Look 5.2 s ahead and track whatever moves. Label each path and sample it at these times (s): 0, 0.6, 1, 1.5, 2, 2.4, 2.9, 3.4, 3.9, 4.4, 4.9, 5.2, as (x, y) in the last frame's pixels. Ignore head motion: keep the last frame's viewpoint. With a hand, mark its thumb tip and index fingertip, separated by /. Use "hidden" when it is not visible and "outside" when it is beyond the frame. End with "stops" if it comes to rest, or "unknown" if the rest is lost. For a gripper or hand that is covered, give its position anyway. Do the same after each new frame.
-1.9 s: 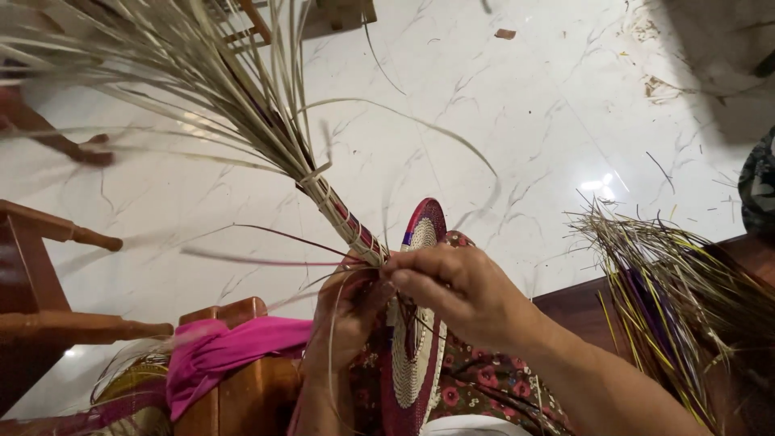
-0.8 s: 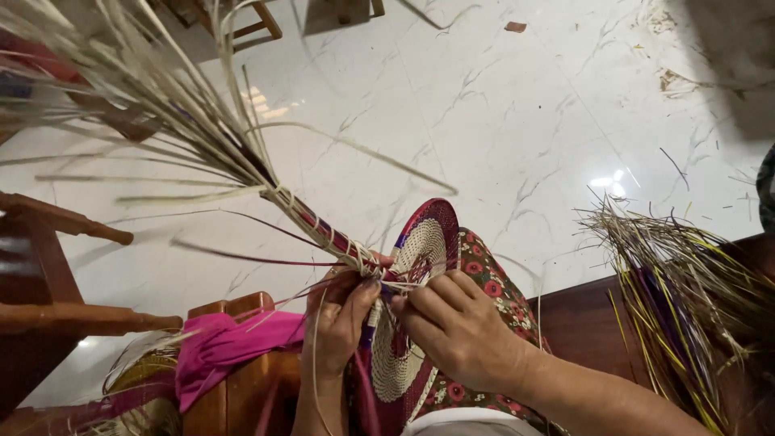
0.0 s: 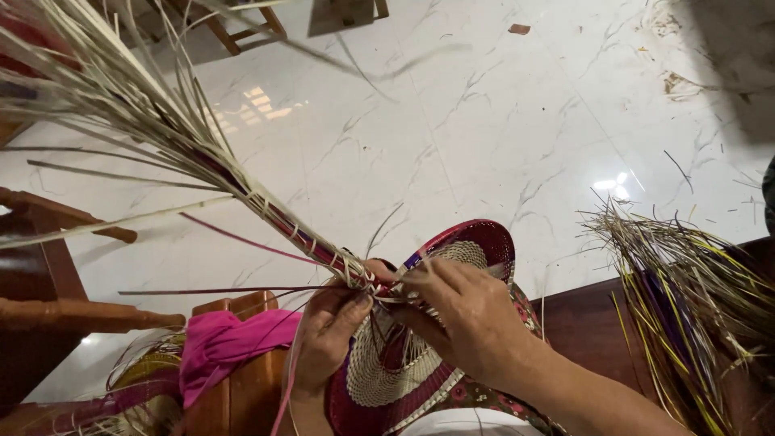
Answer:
round woven fan with long straw bundle handle: (366, 280) (373, 276) (377, 273) (381, 268) (383, 266) (385, 265) (387, 261) stops
left hand: (362, 305)/(374, 294) (373, 306)/(383, 281) (379, 296)/(403, 287) (383, 288)/(405, 275) (386, 297)/(398, 299) (384, 287)/(409, 270) (384, 293)/(396, 289) (381, 294)/(397, 283) (386, 279)/(412, 265) stops
right hand: (394, 310)/(405, 280) (402, 314)/(401, 303) (426, 313)/(415, 322) (433, 287)/(425, 289) (417, 293)/(393, 296) (440, 322)/(430, 328) (415, 265)/(405, 277) (410, 297)/(377, 287) (417, 313)/(398, 306) (413, 318)/(402, 310) (422, 298)/(411, 293) (413, 319)/(398, 309)

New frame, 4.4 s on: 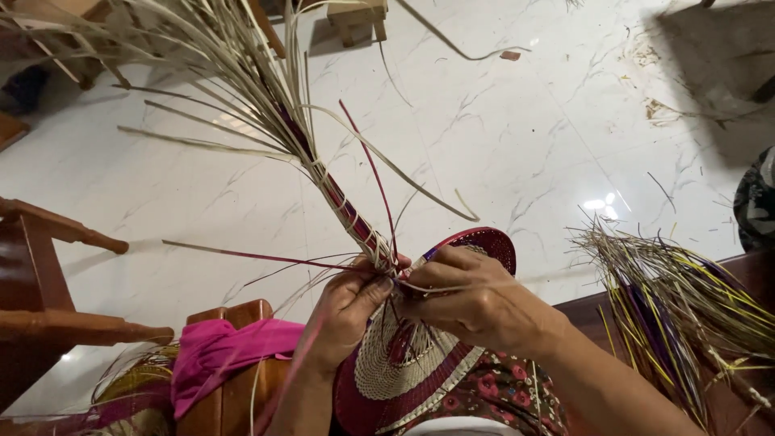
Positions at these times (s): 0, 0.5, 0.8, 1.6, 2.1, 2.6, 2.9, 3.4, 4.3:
left hand: (388, 279)/(410, 262) (386, 279)/(407, 265) (385, 278)/(407, 266) (378, 282)/(396, 295) (386, 279)/(407, 263) (384, 272)/(406, 263) (385, 269)/(411, 261) (385, 285)/(404, 274) (386, 300)/(403, 281)
right hand: (410, 319)/(399, 311) (418, 300)/(407, 295) (409, 319)/(395, 309) (417, 277)/(400, 255) (411, 338)/(394, 325) (433, 339)/(398, 321) (429, 341)/(408, 325) (403, 300)/(405, 283) (418, 327)/(421, 318)

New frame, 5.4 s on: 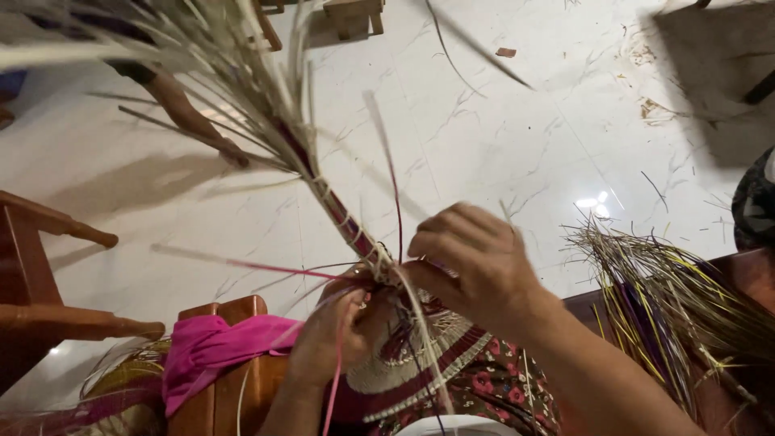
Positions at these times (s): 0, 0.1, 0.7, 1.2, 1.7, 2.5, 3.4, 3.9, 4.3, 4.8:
round woven fan with long straw bundle handle: (383, 266) (381, 266) (381, 265) (380, 256) (372, 265) (377, 265) (373, 256) (350, 275) (361, 265) (355, 267)
left hand: (389, 298)/(393, 296) (378, 298)/(383, 305) (383, 281)/(399, 293) (381, 278)/(401, 275) (372, 290)/(366, 323) (383, 288)/(404, 285) (389, 287)/(392, 301) (355, 293)/(366, 259) (373, 287)/(388, 272) (365, 286)/(381, 296)
right hand: (399, 267)/(405, 262) (404, 287)/(414, 263) (436, 305)/(433, 307) (454, 311)/(452, 321) (412, 318)/(414, 295) (409, 312)/(406, 291) (391, 256)/(395, 249) (442, 308)/(432, 288) (402, 307)/(401, 245) (273, 200)/(239, 136)

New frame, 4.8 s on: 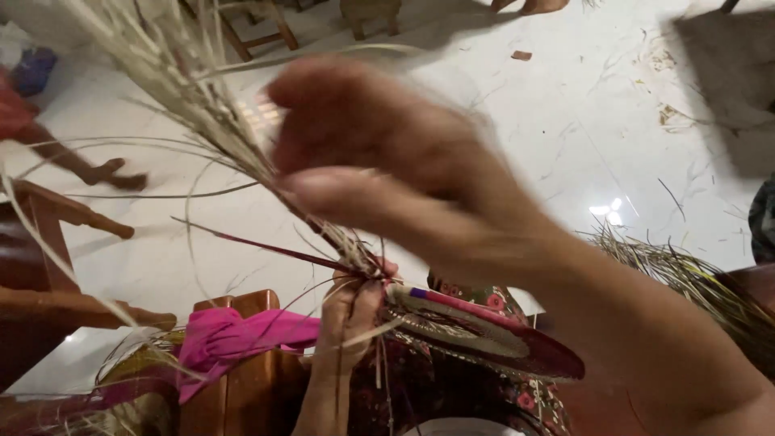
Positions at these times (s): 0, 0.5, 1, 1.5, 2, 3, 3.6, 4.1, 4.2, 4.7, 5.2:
round woven fan with long straw bundle handle: (369, 269) (360, 282) (371, 282) (373, 281) (371, 281) (377, 281) (376, 277) (381, 278) (381, 278) (383, 279) (368, 289)
left hand: (378, 288)/(394, 298) (371, 301)/(383, 296) (383, 307)/(397, 302) (381, 308)/(396, 317) (382, 305)/(393, 307) (394, 311)/(399, 303) (394, 319)/(392, 317) (389, 312)/(385, 324) (387, 306)/(383, 324) (389, 309)/(392, 318) (384, 314)/(394, 318)
right hand: (306, 202)/(274, 140) (428, 275)/(420, 232) (401, 310)/(407, 297) (402, 332)/(382, 321) (401, 326)/(392, 321) (406, 300)/(390, 298) (398, 309)/(381, 300) (401, 307)/(398, 302) (400, 305)/(397, 297) (404, 316)/(402, 314) (398, 306)/(386, 314)

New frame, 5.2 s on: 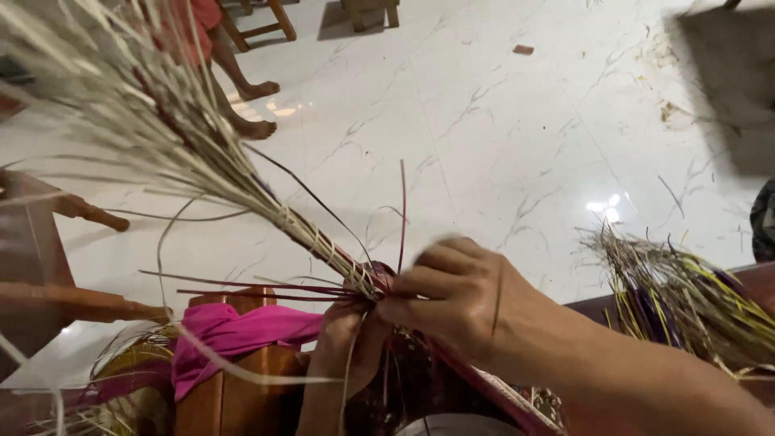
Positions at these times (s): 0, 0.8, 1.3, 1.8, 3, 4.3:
round woven fan with long straw bundle handle: (367, 285) (341, 272) (329, 250) (340, 259) (355, 246) (352, 250)
left hand: (382, 310)/(393, 314) (343, 281)/(357, 260) (318, 258)/(326, 222) (337, 268)/(342, 221) (364, 270)/(357, 276) (351, 280)/(353, 267)
right hand: (398, 303)/(386, 311) (376, 323)/(365, 299) (419, 410)/(405, 378) unknown

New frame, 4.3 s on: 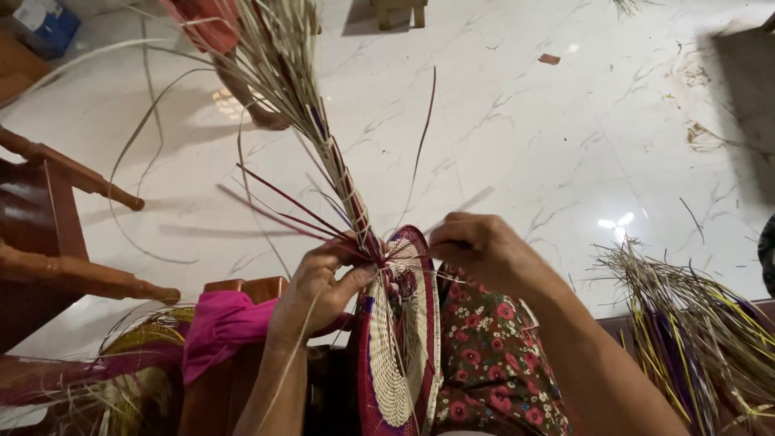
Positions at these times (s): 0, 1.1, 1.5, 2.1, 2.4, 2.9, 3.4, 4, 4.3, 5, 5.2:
round woven fan with long straw bundle handle: (374, 252) (375, 253) (379, 257) (383, 243) (385, 245) (382, 248) (386, 251) (380, 255) (393, 255) stops
left hand: (370, 282)/(372, 268) (372, 284)/(377, 268) (381, 278)/(385, 265) (377, 271)/(383, 267) (368, 275)/(362, 261) (381, 260)/(376, 271) (385, 271)/(356, 283) (381, 271)/(387, 260) (394, 267)/(408, 250) stops
right hand: (435, 255)/(425, 256) (397, 268)/(392, 266) (383, 240)/(384, 235) (396, 256)/(390, 252) (400, 280)/(388, 285) (378, 327)/(377, 311) (342, 343)/(351, 348) (400, 297)/(413, 285) (404, 293)/(417, 275) (406, 287)/(409, 274) (406, 280)/(394, 275)

